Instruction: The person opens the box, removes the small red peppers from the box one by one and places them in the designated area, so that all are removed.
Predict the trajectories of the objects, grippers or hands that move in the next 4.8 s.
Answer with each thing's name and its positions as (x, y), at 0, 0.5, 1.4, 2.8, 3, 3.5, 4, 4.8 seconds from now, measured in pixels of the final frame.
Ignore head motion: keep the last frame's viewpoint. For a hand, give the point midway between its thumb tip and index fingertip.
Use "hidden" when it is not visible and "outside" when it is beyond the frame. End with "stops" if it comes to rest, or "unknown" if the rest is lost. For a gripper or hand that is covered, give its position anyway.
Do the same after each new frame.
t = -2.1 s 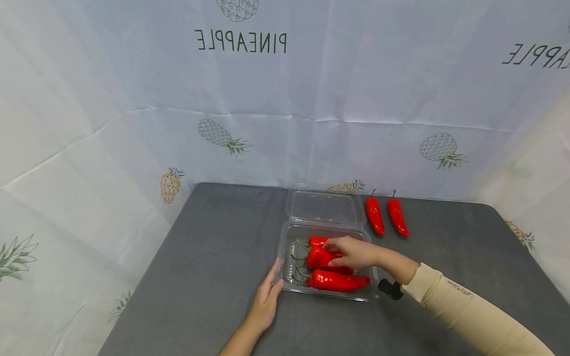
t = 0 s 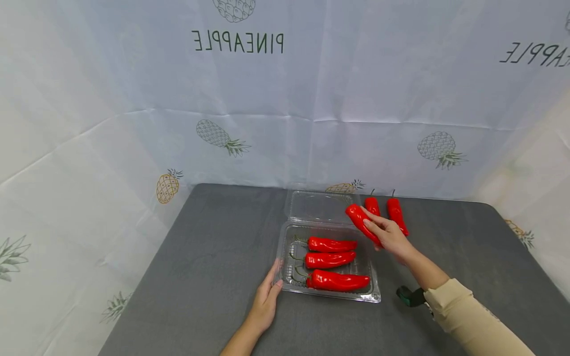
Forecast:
red pepper: (363, 223) (390, 211) (414, 204) (414, 213) stops
right hand: (366, 216) (397, 203) (423, 197) (425, 207) (426, 211) (426, 212) (426, 213) (421, 205)

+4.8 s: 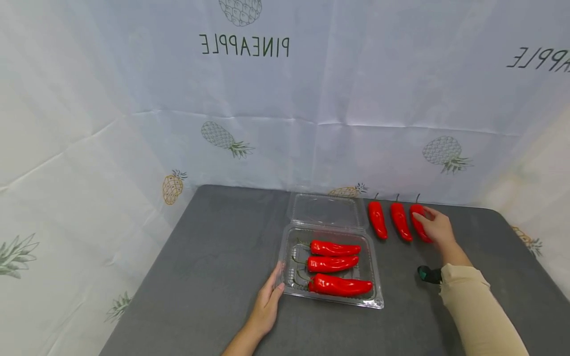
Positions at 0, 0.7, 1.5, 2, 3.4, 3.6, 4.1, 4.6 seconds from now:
red pepper: (341, 287) (341, 287) (341, 287) (341, 287) (339, 285) (339, 284) (342, 278) (354, 257)
right hand: (425, 209) (425, 205) (381, 228) (350, 263) (330, 288) (330, 287) (332, 280) (350, 254)

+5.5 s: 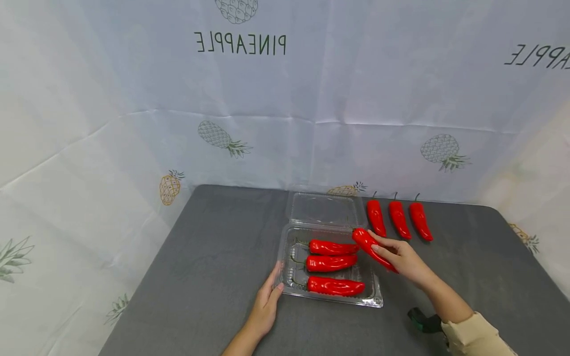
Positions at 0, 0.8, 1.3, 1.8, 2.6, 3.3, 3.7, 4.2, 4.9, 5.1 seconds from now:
red pepper: (373, 248) (412, 246) (433, 233) (437, 227) (443, 219) (439, 218) stops
right hand: (372, 243) (417, 239) (440, 226) unknown

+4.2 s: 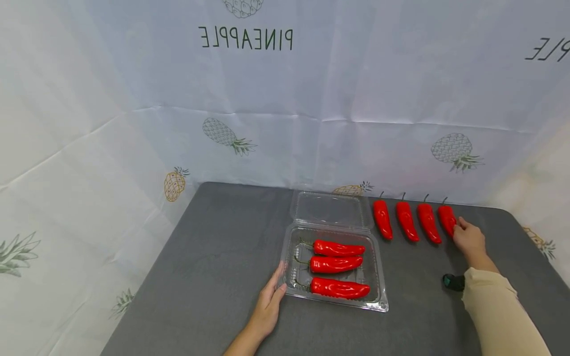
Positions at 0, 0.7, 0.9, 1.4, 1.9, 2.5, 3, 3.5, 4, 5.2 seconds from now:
right hand: (468, 222) (457, 222) (454, 224) (436, 222) (419, 228) (387, 241) (357, 258) (338, 277) (332, 285) (329, 291)

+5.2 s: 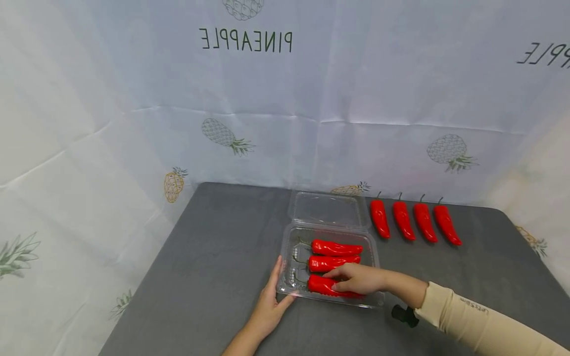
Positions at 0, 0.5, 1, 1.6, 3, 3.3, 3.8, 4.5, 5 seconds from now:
red pepper: (335, 288) (332, 287) (336, 283) (341, 274) (386, 257) (396, 257) (407, 255) (404, 258) (402, 258)
right hand: (328, 290) (323, 284) (329, 280) (338, 270) (388, 248) (400, 247) (412, 247) (412, 252) (410, 253)

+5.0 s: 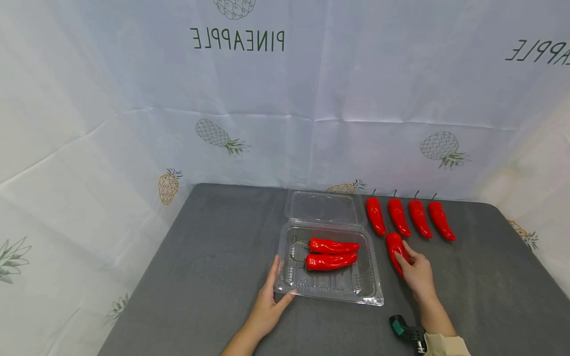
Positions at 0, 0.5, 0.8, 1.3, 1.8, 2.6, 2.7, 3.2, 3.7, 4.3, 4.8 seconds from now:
red pepper: (330, 262) (330, 262) (330, 262) (330, 262) (330, 262) (330, 262) (330, 262) (330, 262) (330, 262) (330, 262) (318, 273)
right hand: (405, 250) (405, 250) (404, 248) (404, 248) (406, 243) (393, 232) (388, 231) (365, 238) (344, 249) (328, 267) (325, 277)

